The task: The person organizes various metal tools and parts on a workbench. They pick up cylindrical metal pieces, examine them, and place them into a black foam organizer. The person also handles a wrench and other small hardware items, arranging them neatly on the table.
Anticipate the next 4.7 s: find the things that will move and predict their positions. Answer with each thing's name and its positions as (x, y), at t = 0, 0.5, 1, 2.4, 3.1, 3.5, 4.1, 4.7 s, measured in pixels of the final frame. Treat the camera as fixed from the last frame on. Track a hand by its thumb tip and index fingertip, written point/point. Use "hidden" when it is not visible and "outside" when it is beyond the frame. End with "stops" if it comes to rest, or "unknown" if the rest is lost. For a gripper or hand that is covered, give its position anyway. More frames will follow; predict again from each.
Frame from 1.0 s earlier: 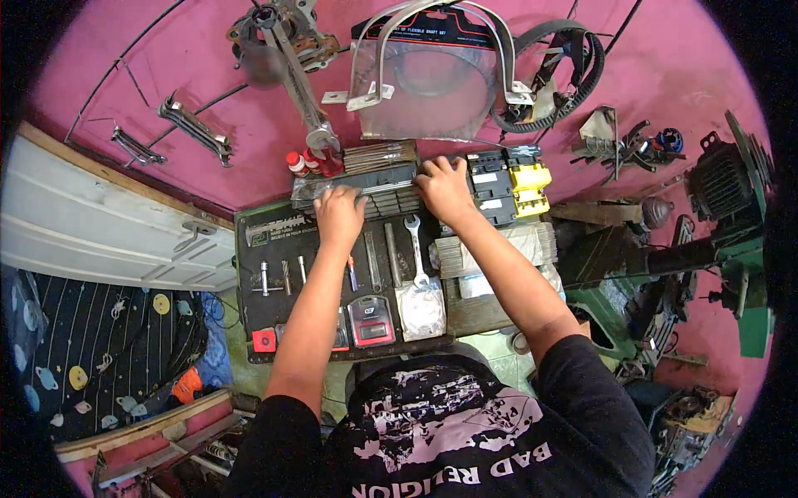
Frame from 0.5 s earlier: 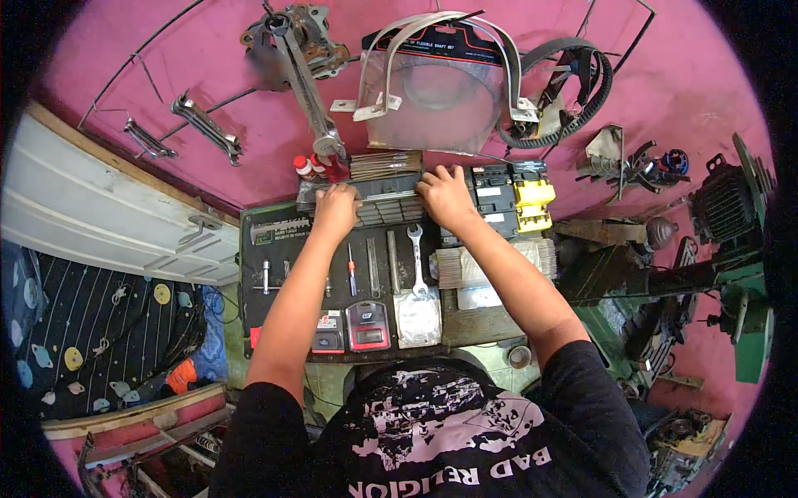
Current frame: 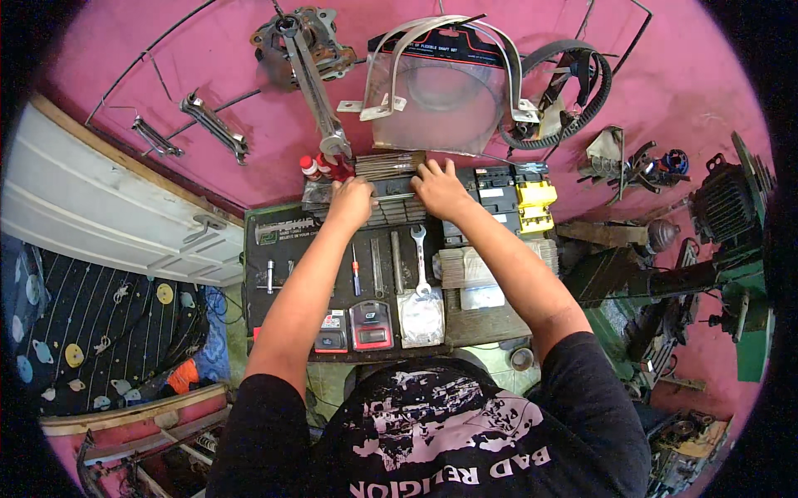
thin silver metal rod: (393, 197) (394, 196) (394, 194) (423, 317) (420, 333) (383, 287) (340, 318) (337, 306)
left hand: (374, 201)/(370, 196) (373, 202)/(371, 198) (372, 199)/(369, 195) (403, 326)/(399, 320) (396, 331)/(396, 329) (394, 304)/(401, 302) (361, 340)/(359, 326) (345, 341)/(340, 316)
right hand: (422, 191)/(420, 183) (421, 192)/(417, 184) (420, 189)/(417, 181) (448, 321)/(447, 313) (445, 338)/(443, 330) (411, 322)/(415, 314) (465, 234)/(463, 226) (347, 330)/(341, 331)

